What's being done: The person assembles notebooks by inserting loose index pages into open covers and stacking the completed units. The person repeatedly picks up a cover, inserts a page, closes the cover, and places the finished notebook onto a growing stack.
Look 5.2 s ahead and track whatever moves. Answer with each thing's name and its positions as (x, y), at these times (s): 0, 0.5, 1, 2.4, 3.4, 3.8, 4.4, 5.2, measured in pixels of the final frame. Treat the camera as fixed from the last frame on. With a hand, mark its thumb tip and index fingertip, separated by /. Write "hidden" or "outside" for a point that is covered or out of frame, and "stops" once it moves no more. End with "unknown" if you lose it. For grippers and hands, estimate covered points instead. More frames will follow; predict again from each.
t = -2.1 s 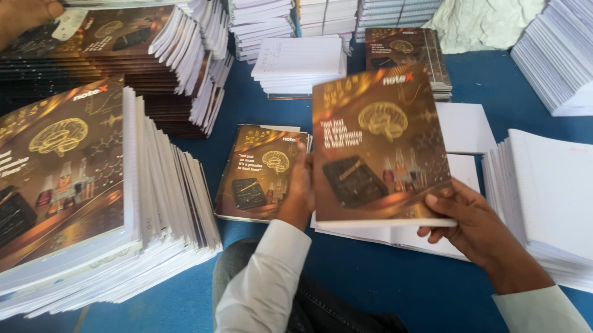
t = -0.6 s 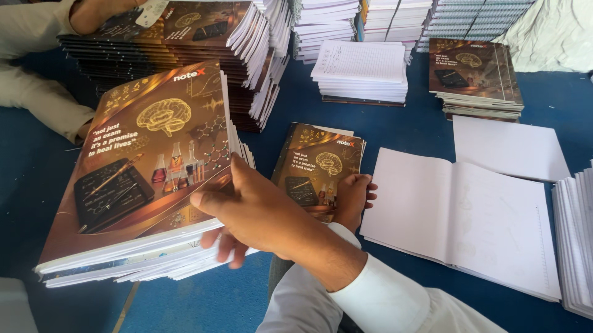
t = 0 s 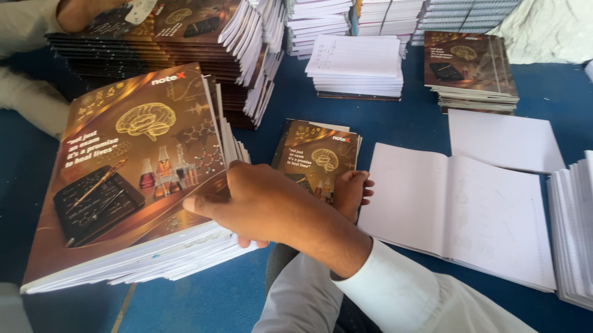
folded white index sheet: (449, 209) (449, 209) (450, 210) (453, 213) (450, 222) (447, 224) (446, 222) (433, 214)
left hand: (366, 174)/(369, 178) (360, 198)/(356, 193) (374, 200)/(368, 202) (394, 194)/(387, 198) (395, 195)/(394, 191) (393, 197)/(391, 191) (391, 196)/(392, 191) (409, 196)/(408, 192)
right hand: (193, 206)/(239, 214) (367, 156)/(368, 145) (385, 243)/(391, 224) (468, 225)/(473, 225) (582, 242)/outside outside outside (506, 242)/(510, 231)

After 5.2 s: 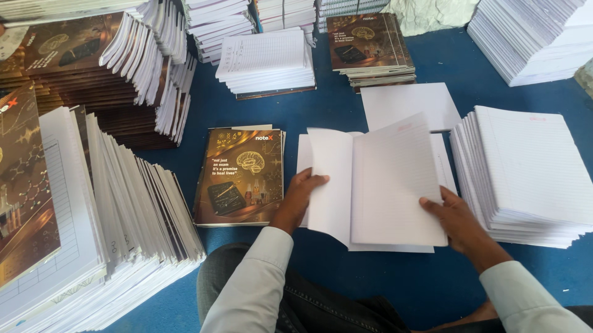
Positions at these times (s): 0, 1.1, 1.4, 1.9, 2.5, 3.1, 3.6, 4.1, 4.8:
folded white index sheet: (345, 190) (377, 181) (377, 181) (376, 181) (373, 179) (381, 177) (373, 180) (383, 178) (389, 179)
brown noteX cover: (241, 176) (241, 176) (241, 176) (241, 176) (241, 176) (241, 176) (241, 176) (241, 176) (257, 177)
left hand: (328, 178)/(331, 173) (329, 173)/(339, 175) (329, 171)/(339, 173) (329, 171)/(340, 174) (337, 175)/(343, 175) (336, 172)/(346, 170) (337, 173)/(343, 173) (311, 181)/(296, 172) (291, 185)/(289, 187)
right hand: (422, 201)/(427, 191) (410, 204)/(407, 186) (410, 204)/(407, 184) (409, 205)/(404, 188) (406, 205)/(401, 188) (439, 180)/(412, 181) (399, 203)/(402, 200) (410, 201)/(412, 190) (413, 200)/(414, 189)

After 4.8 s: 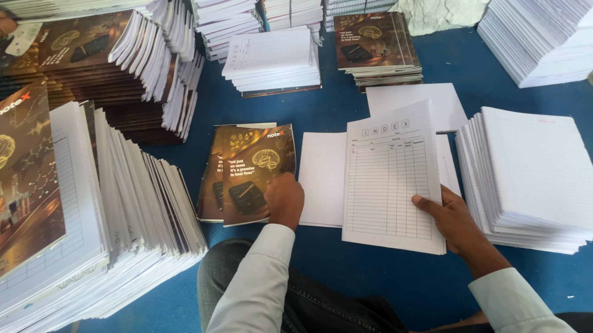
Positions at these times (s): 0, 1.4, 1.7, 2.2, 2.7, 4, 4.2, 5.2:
folded white index sheet: (392, 178) (411, 177) (417, 171) (447, 126) hidden hidden hidden hidden
brown noteX cover: (259, 173) (344, 169) (350, 161) (379, 163) (384, 163) (382, 162) (379, 170) (365, 151)
left hand: (293, 182)/(292, 184) (366, 184)/(360, 173) (338, 178)/(299, 148) (324, 162)/(331, 153) (324, 159)/(333, 149) (335, 163)/(340, 156) (334, 166)/(340, 159) (316, 156)/(322, 147)
right hand: (415, 199)/(417, 188) (403, 197)/(403, 188) (409, 193)/(408, 183) (419, 194)/(413, 183) (420, 195)/(413, 183) (431, 188)/(415, 195) (424, 190)/(413, 181) (405, 203)/(402, 185)

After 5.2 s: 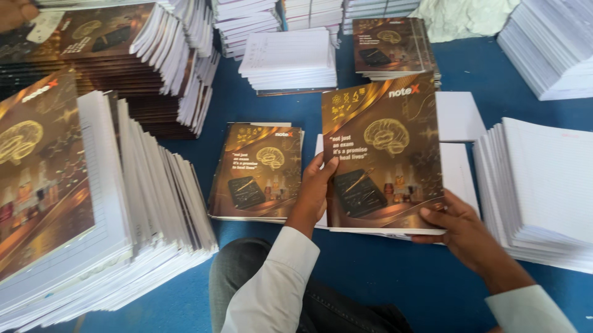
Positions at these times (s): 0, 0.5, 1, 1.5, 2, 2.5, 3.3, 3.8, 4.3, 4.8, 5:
brown noteX cover: (384, 155) (285, 82) outside (43, 186) (34, 194) (58, 179) stops
folded white index sheet: (457, 171) (457, 171) (457, 171) (457, 171) (457, 171) (457, 171) (388, 185) (387, 185) (390, 186) (388, 187) (386, 190)
left hand: (334, 158)/(340, 150) (315, 154)/(325, 160) (321, 164)/(329, 168) (323, 168)/(329, 172) (326, 168)/(333, 172) (318, 173)/(319, 173) (324, 175)/(318, 178) (321, 168)/(322, 175) (337, 179)/(334, 186) (327, 174)/(326, 181) (323, 176)/(323, 177)
right hand: (423, 210)/(419, 191) (364, 150)/(352, 140) (102, 162)/(100, 147) (119, 213)/(131, 199) (123, 225)/(159, 215) (199, 174)/(220, 142) (328, 230)/(334, 212) (340, 207)/(348, 212) (339, 215)/(349, 219) (449, 188)/(463, 177) (492, 192)/(522, 176)

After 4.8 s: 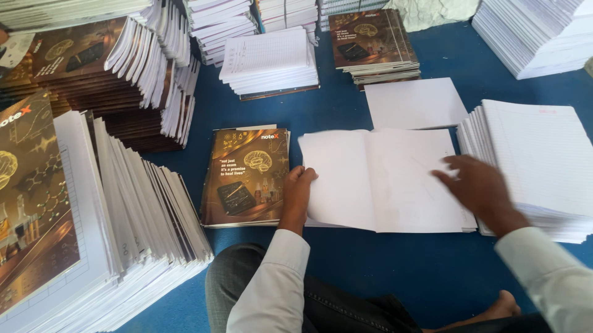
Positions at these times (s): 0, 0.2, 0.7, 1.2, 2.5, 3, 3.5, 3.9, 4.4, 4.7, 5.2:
folded white index sheet: (372, 180) (370, 184) (372, 183) (373, 182) (372, 181) (370, 180) (367, 179) (368, 178) (368, 173) (386, 180) (402, 175)
bundle of lined pages: (539, 159) (539, 159) (539, 159) (538, 160) (515, 132) (449, 144) (430, 156) (431, 156) (426, 164) (433, 163) (436, 133)
left hand: (315, 173)/(314, 180) (311, 175)/(311, 176) (314, 175)/(318, 173) (316, 174)/(321, 165) (322, 174)/(328, 167) (324, 173)/(330, 167) (332, 170)/(339, 166) (333, 171)/(338, 168) (350, 166)/(358, 166) (374, 180)/(377, 176) (355, 177)/(358, 181)
right hand: (434, 176)/(447, 164) (476, 176)/(503, 158) (496, 190)/(514, 178) (535, 174)/(571, 188) (549, 161)/(559, 157) (479, 172)/(482, 162) (460, 179)/(462, 173) (457, 180)/(462, 173) (453, 183)/(456, 178) (447, 187)/(450, 183) (438, 186)/(429, 181)

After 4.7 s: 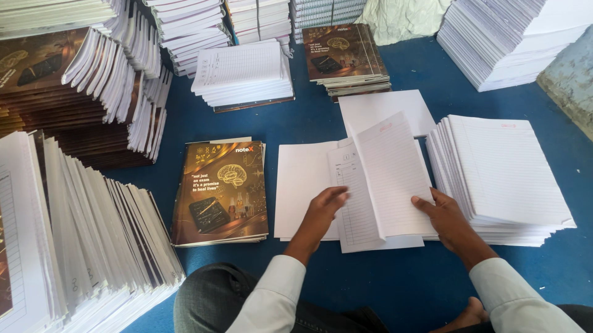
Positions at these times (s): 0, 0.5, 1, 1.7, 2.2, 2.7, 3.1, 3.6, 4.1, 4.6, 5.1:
folded white index sheet: (354, 194) (371, 188) (363, 181) (362, 178) (360, 178) (361, 180) (375, 183) (358, 183) (366, 182) (368, 184) (374, 180)
bundle of lined pages: (397, 178) (398, 149) (406, 160) (407, 160) (406, 161) hidden hidden hidden hidden hidden hidden
brown noteX cover: (221, 191) (221, 191) (221, 191) (221, 191) (221, 191) (221, 191) (221, 191) (221, 191) (221, 191) (217, 191) (252, 191)
left hand: (342, 194)/(347, 190) (325, 191)/(329, 194) (316, 180)/(327, 180) (314, 178)/(326, 178) (316, 178)/(327, 179) (326, 182)/(333, 178) (333, 183)/(342, 181) (324, 182)/(332, 180) (288, 187)/(268, 184) (261, 195)/(259, 196) (287, 185)/(281, 193)
right hand: (414, 199)/(417, 194) (405, 199)/(397, 193) (401, 200)/(394, 190) (402, 203)/(394, 193) (399, 205)/(392, 195) (399, 201)/(390, 195) (415, 183)/(400, 185) (390, 206)/(387, 196) (395, 206)/(395, 191) (396, 207)/(397, 193) (402, 200)/(405, 186)

